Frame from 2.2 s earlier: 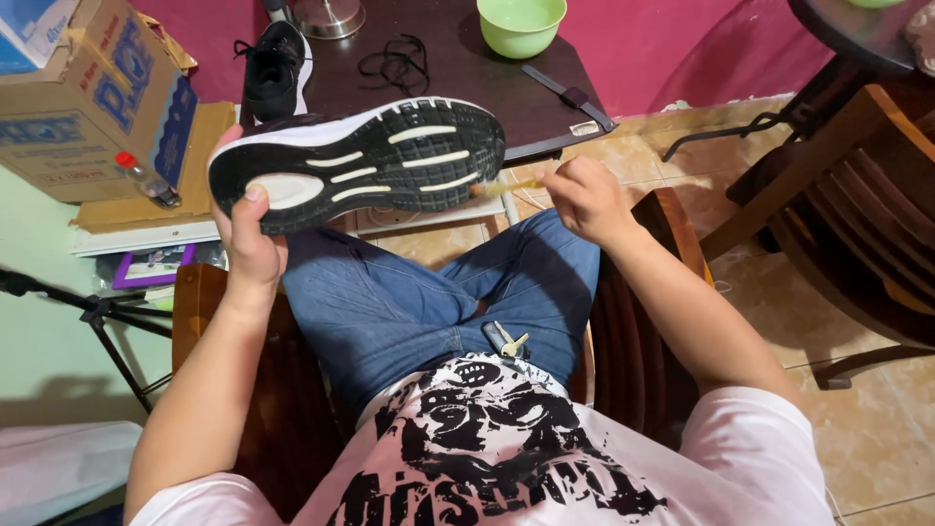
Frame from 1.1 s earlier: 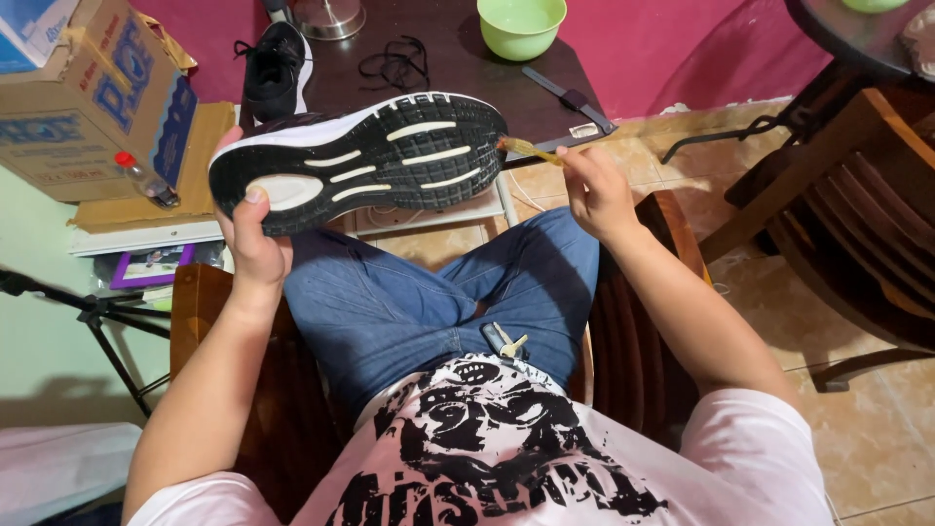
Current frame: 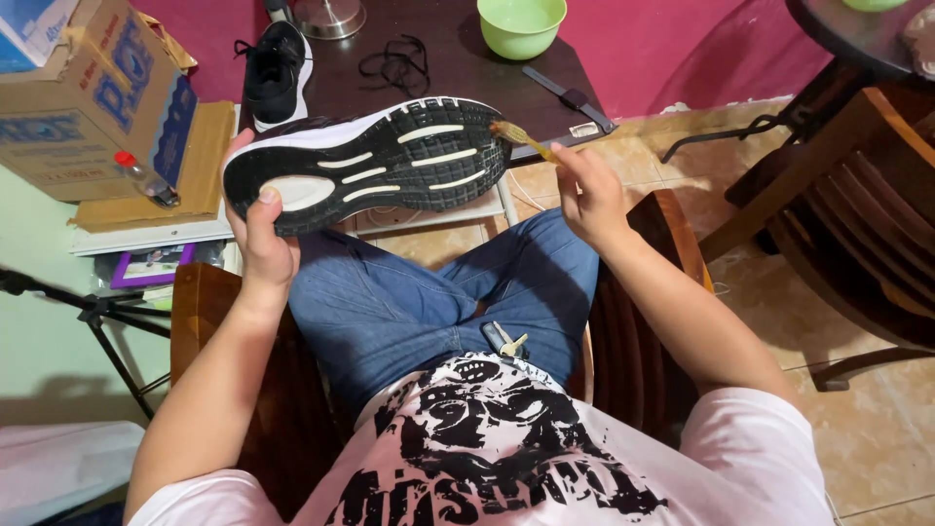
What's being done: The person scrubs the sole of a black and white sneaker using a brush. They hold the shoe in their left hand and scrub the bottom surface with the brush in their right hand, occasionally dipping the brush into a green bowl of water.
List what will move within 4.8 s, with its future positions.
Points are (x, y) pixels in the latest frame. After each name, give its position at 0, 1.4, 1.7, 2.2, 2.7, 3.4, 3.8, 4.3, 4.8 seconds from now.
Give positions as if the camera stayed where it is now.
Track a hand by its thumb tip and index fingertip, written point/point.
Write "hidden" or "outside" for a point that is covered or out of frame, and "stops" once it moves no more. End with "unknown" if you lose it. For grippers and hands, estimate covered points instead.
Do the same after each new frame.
yellow toothbrush: (542, 149) (518, 179) (519, 182) (521, 176) (523, 172) (521, 182) (517, 181) (544, 141) (531, 164)
left hand: (271, 191)/(244, 133) (268, 192)/(240, 131) (271, 193)/(245, 134) (271, 188)/(246, 126) (275, 192)/(246, 128) (289, 191)/(262, 128) (268, 189)/(240, 128) (263, 196)/(229, 133) (261, 197)/(229, 134)
right hand: (563, 166)/(552, 145) (548, 182)/(531, 172) (552, 181)/(536, 173) (554, 180)/(535, 170) (559, 175)/(542, 170) (561, 179)/(540, 172) (549, 185)/(532, 175) (561, 170)/(555, 146) (556, 179)/(542, 163)

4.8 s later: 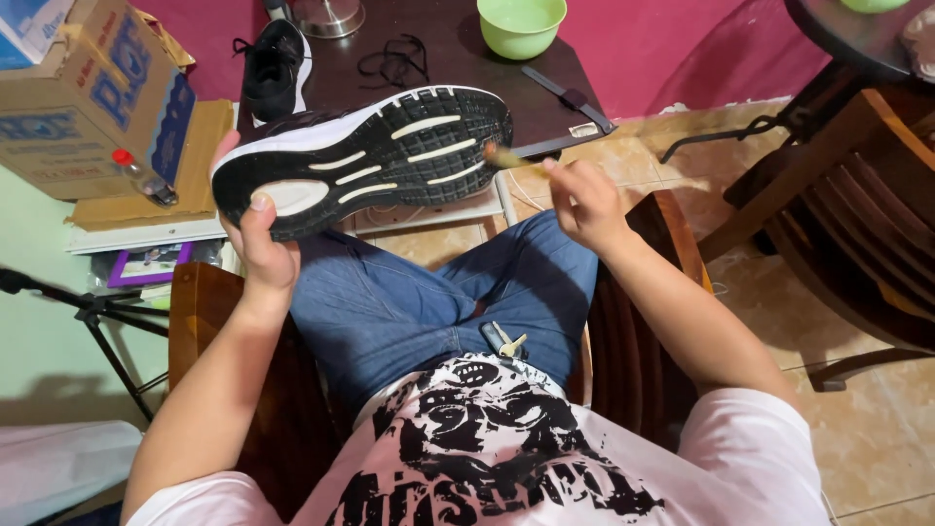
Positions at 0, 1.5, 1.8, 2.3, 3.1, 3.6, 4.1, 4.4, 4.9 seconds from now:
black and white sneaker: (364, 161) (359, 155) (363, 161) (346, 140) (369, 150) stops
yellow toothbrush: (532, 165) (529, 167) (525, 174) (505, 178) (504, 176) (520, 155) (504, 173) (507, 181) (500, 190)
left hand: (261, 197)/(229, 133) (257, 192)/(223, 131) (267, 194)/(231, 133) (247, 200)/(197, 137) (280, 208)/(232, 147) (282, 213)/(239, 154) (273, 211)/(228, 152) (279, 215)/(233, 156) (284, 220)/(223, 156)
right hand: (556, 180)/(543, 164) (568, 170)/(549, 159) (566, 174)/(545, 168) (526, 204)/(518, 182) (510, 211)/(512, 185) (528, 195)/(531, 166) (514, 211)/(517, 185) (511, 213)/(517, 184) (505, 222)/(511, 194)

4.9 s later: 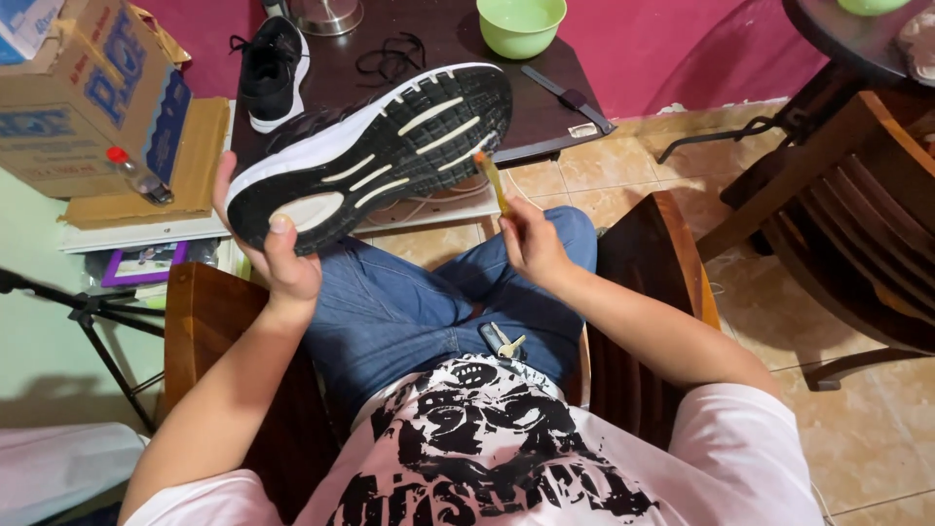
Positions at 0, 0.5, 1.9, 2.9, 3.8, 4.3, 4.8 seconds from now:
yellow toothbrush: (498, 190) (502, 163) (517, 155) (510, 169) (509, 168) (506, 182) (503, 171)
left hand: (281, 220)/(218, 154) (293, 220)/(242, 159) (289, 210)/(241, 142) (258, 203)/(215, 140) (261, 201)/(214, 137) (265, 204)/(211, 139) (268, 204)/(216, 141)
right hand: (503, 221)/(510, 194) (508, 204)/(513, 177) (524, 194)/(525, 167) (518, 205)/(520, 179) (512, 210)/(517, 183) (507, 221)/(511, 194) (506, 211)/(509, 186)

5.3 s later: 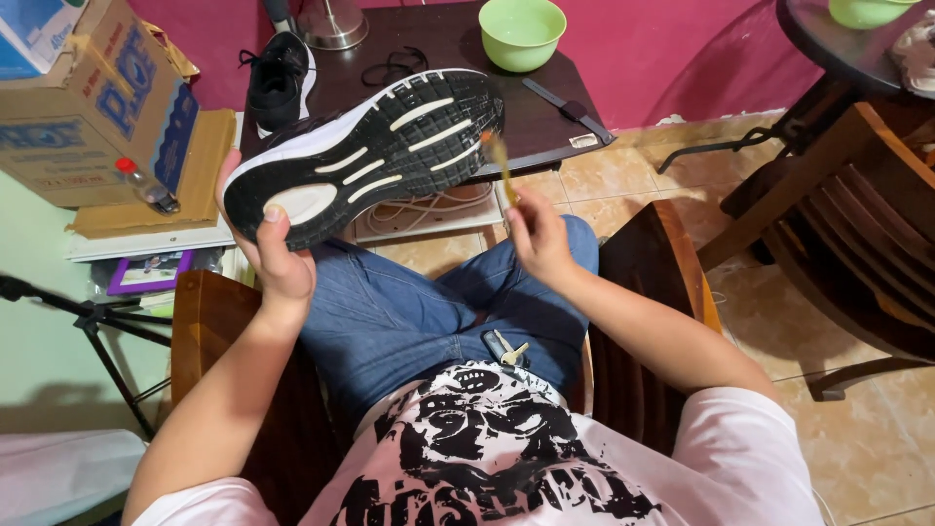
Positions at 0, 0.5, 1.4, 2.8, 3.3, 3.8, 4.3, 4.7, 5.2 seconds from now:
black and white sneaker: (364, 155) (362, 155) (376, 172) (385, 175) (385, 174) (368, 165) (377, 173) stops
yellow toothbrush: (505, 174) (494, 183) (500, 181) (520, 157) (503, 169) (496, 187) (500, 174) (495, 188) (509, 163)
left hand: (273, 208)/(228, 153) (269, 206)/(226, 152) (297, 214)/(247, 151) (313, 219)/(257, 161) (315, 220)/(260, 163) (291, 216)/(236, 157) (301, 219)/(254, 168) (309, 224)/(256, 170) (297, 220)/(250, 166)
right hand: (511, 212)/(514, 189) (504, 221)/(507, 194) (511, 217)/(513, 193) (525, 203)/(526, 175) (511, 206)/(511, 180) (507, 220)/(506, 198) (506, 211)/(507, 186) (498, 227)/(502, 202) (514, 203)/(516, 177)

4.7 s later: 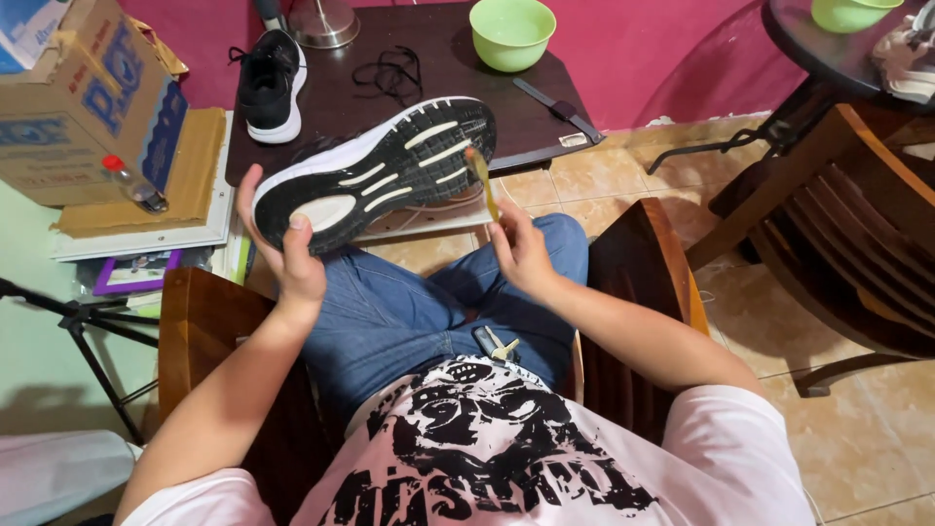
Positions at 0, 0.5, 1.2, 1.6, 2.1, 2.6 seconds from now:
black and white sneaker: (374, 172) (369, 171) (365, 172) (351, 166) (346, 164) (339, 160)
yellow toothbrush: (486, 187) (500, 163) (511, 170) (499, 189) (507, 167) (513, 162)
left hand: (301, 220)/(248, 166) (289, 216)/(242, 162) (278, 214)/(234, 154) (257, 208)/(219, 146) (251, 205)/(210, 139) (238, 184)/(194, 113)
right hand: (490, 226)/(493, 201) (505, 203)/(507, 176) (514, 206)/(516, 182) (502, 220)/(504, 197) (514, 199)/(514, 175) (534, 177)/(524, 161)

